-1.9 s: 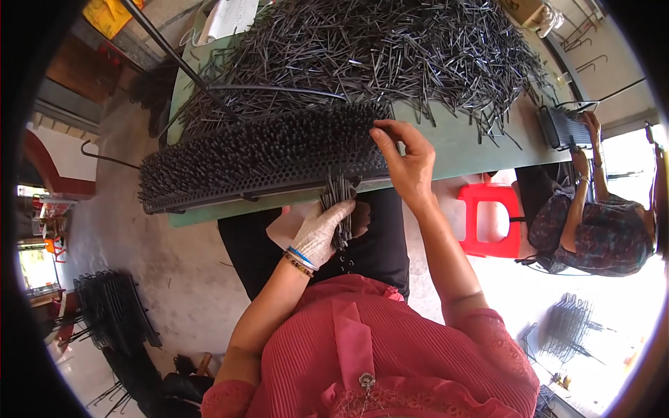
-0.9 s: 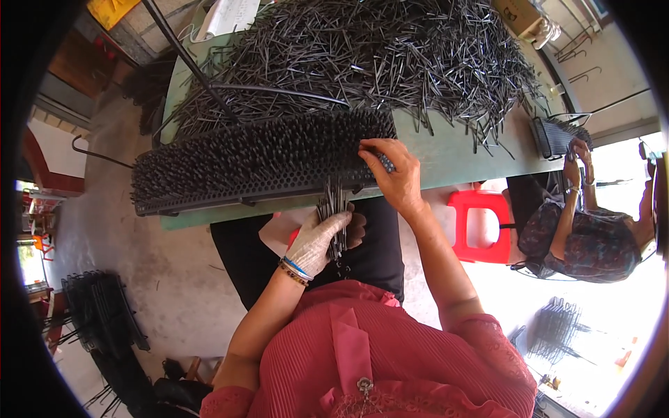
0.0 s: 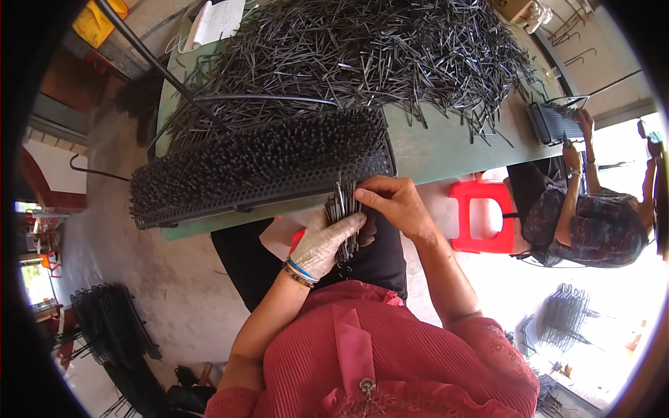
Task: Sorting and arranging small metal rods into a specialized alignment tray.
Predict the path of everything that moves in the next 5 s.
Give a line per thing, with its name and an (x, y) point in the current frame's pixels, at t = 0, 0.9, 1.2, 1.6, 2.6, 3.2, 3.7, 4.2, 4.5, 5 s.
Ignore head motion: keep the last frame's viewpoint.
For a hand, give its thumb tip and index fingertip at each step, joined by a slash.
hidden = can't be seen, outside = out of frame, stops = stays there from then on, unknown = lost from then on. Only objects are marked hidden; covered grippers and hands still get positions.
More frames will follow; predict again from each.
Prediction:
right hand: (359, 192)/(358, 191) (371, 193)/(367, 192) (373, 194)/(370, 190) (399, 147)/(397, 138) (370, 150)/(368, 136) (366, 153)/(361, 138) (371, 153)/(366, 136) (371, 185)/(372, 176) (374, 195)/(371, 197) (395, 134)/(398, 122)

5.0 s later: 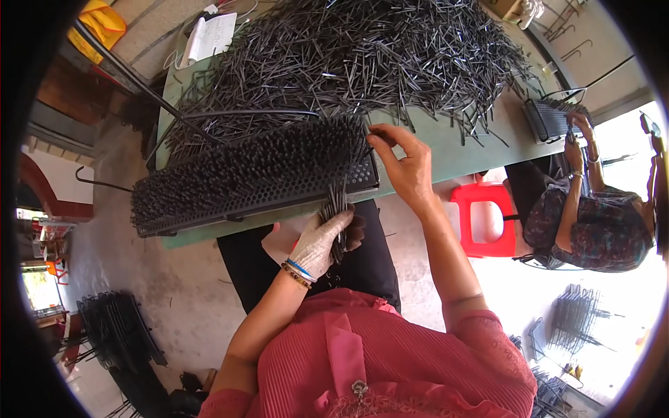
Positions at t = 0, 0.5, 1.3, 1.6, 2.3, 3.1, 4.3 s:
bundle of thin dark metal rods: (336, 212) (335, 215) (337, 219) (337, 219) (337, 219) (325, 224) (324, 225)
left hand: (348, 214)/(353, 210) (347, 217)/(351, 211) (350, 221)/(354, 216) (350, 222)/(356, 219) (347, 219)/(352, 215) (333, 225)/(343, 223) (338, 226)/(343, 220)
right hand: (373, 140)/(375, 127) (372, 140)/(376, 128) (361, 153)/(362, 141) (357, 157)/(357, 146) (361, 156)/(358, 139) (344, 198)/(344, 201) (361, 147)/(361, 141)

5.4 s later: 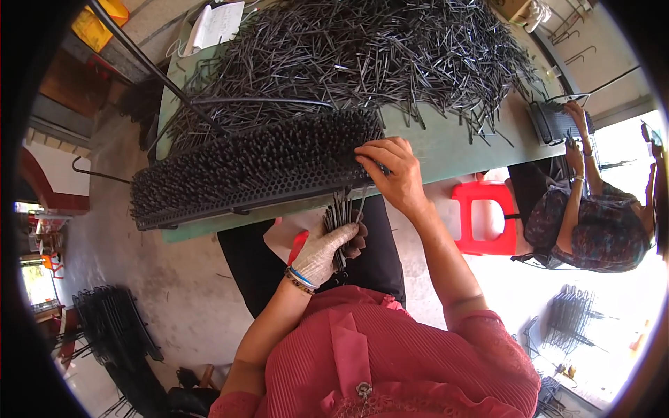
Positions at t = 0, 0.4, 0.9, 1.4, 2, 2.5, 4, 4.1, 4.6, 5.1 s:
bundle of thin dark metal rods: (340, 223) (338, 224) (334, 223) (346, 212) (341, 212) (342, 209) (342, 211) (340, 212) (333, 214) (298, 230)
left hand: (353, 227)/(358, 218) (352, 222)/(357, 217) (349, 222)/(354, 218) (360, 209)/(367, 206) (352, 213)/(357, 210) (353, 211)/(360, 212) (351, 214)/(354, 210) (350, 213)/(353, 211) (343, 214)/(350, 209) (309, 236)/(318, 231)
right hand: (363, 160)/(360, 146) (363, 154)/(357, 142) (366, 176)/(366, 159) (387, 147)/(395, 125) (371, 150)/(372, 138) (360, 181)/(365, 169) (379, 153)/(381, 143) (381, 151)/(383, 141) (387, 149)/(389, 141) (306, 206)/(309, 208)

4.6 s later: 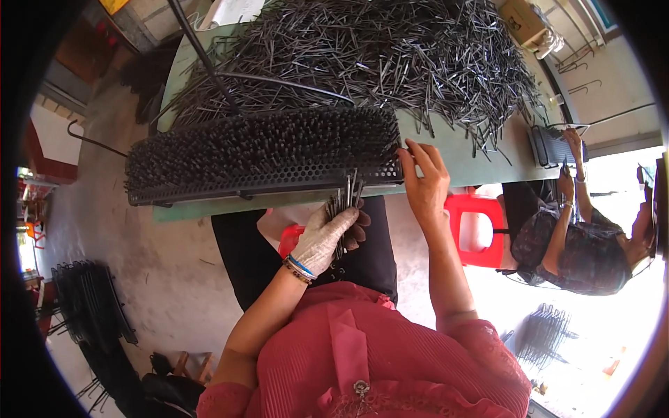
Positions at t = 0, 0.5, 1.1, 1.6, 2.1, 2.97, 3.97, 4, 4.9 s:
bundle of thin dark metal rods: (342, 209) (306, 222) (288, 224) (290, 224) (292, 223) (290, 225) (293, 228) (293, 228) (307, 224)
left hand: (354, 211)/(359, 207) (319, 229)/(326, 225) (295, 227)/(305, 220) (299, 225)/(309, 228) (300, 224)/(312, 219) (299, 226)/(310, 219) (304, 229)/(311, 225) (305, 229)/(311, 226) (316, 230)/(324, 222)
right hand: (403, 153)/(406, 145) (319, 198)/(319, 201) (312, 156)/(313, 147) (309, 148)/(312, 135) (294, 161)/(292, 151) (286, 162)/(288, 155) (292, 162)/(294, 156) (292, 163)/(293, 157) (318, 184)/(317, 187)

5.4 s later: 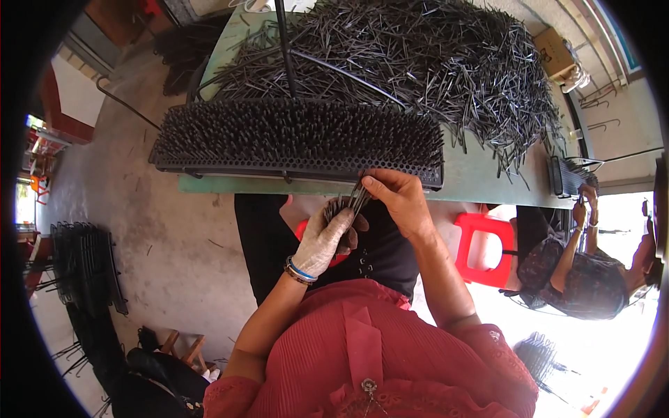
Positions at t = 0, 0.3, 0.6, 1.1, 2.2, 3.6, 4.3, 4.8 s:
left hand: (353, 210)/(359, 207) (344, 213)/(351, 211) (340, 211)/(347, 211) (341, 218)/(351, 207) (339, 219)/(349, 212) (357, 224)/(367, 216) stops
right hand: (365, 180)/(361, 176) (365, 182)/(360, 181) (385, 149)/(382, 140) (373, 142)/(370, 131) (362, 148)/(366, 141) (377, 174)/(371, 176) (385, 147)/(386, 138) (374, 157)/(375, 146)

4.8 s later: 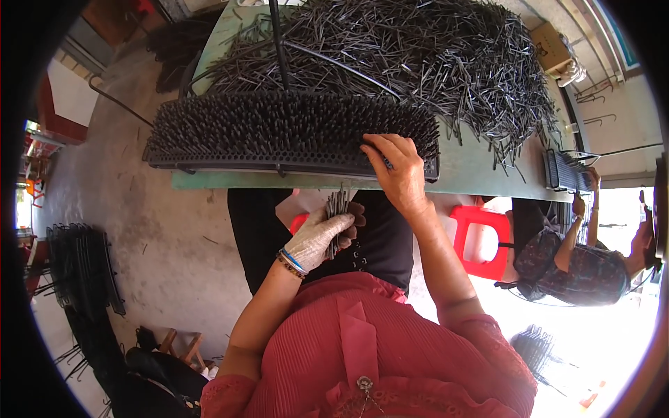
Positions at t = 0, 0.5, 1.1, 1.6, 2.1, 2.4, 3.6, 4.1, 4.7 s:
bundle of thin dark metal rods: (337, 216) (339, 214) (339, 211) (350, 207) (349, 200) (346, 204) (350, 207) (368, 208) (369, 197)
left hand: (350, 215)/(357, 209) (351, 218)/(361, 214) (351, 211)/(364, 209) (361, 203)/(373, 206) (360, 197)/(368, 197) (359, 200)/(367, 200) (360, 205)/(371, 201) (376, 211)/(384, 213) (377, 199)/(385, 201)
right hand: (369, 149)/(370, 138) (369, 145)/(368, 134) (366, 151)/(368, 137) (372, 182)/(371, 177) (393, 135)/(396, 128) (397, 138)/(402, 130) (391, 153)/(393, 139) (385, 189)/(380, 191) (404, 133)/(406, 123)

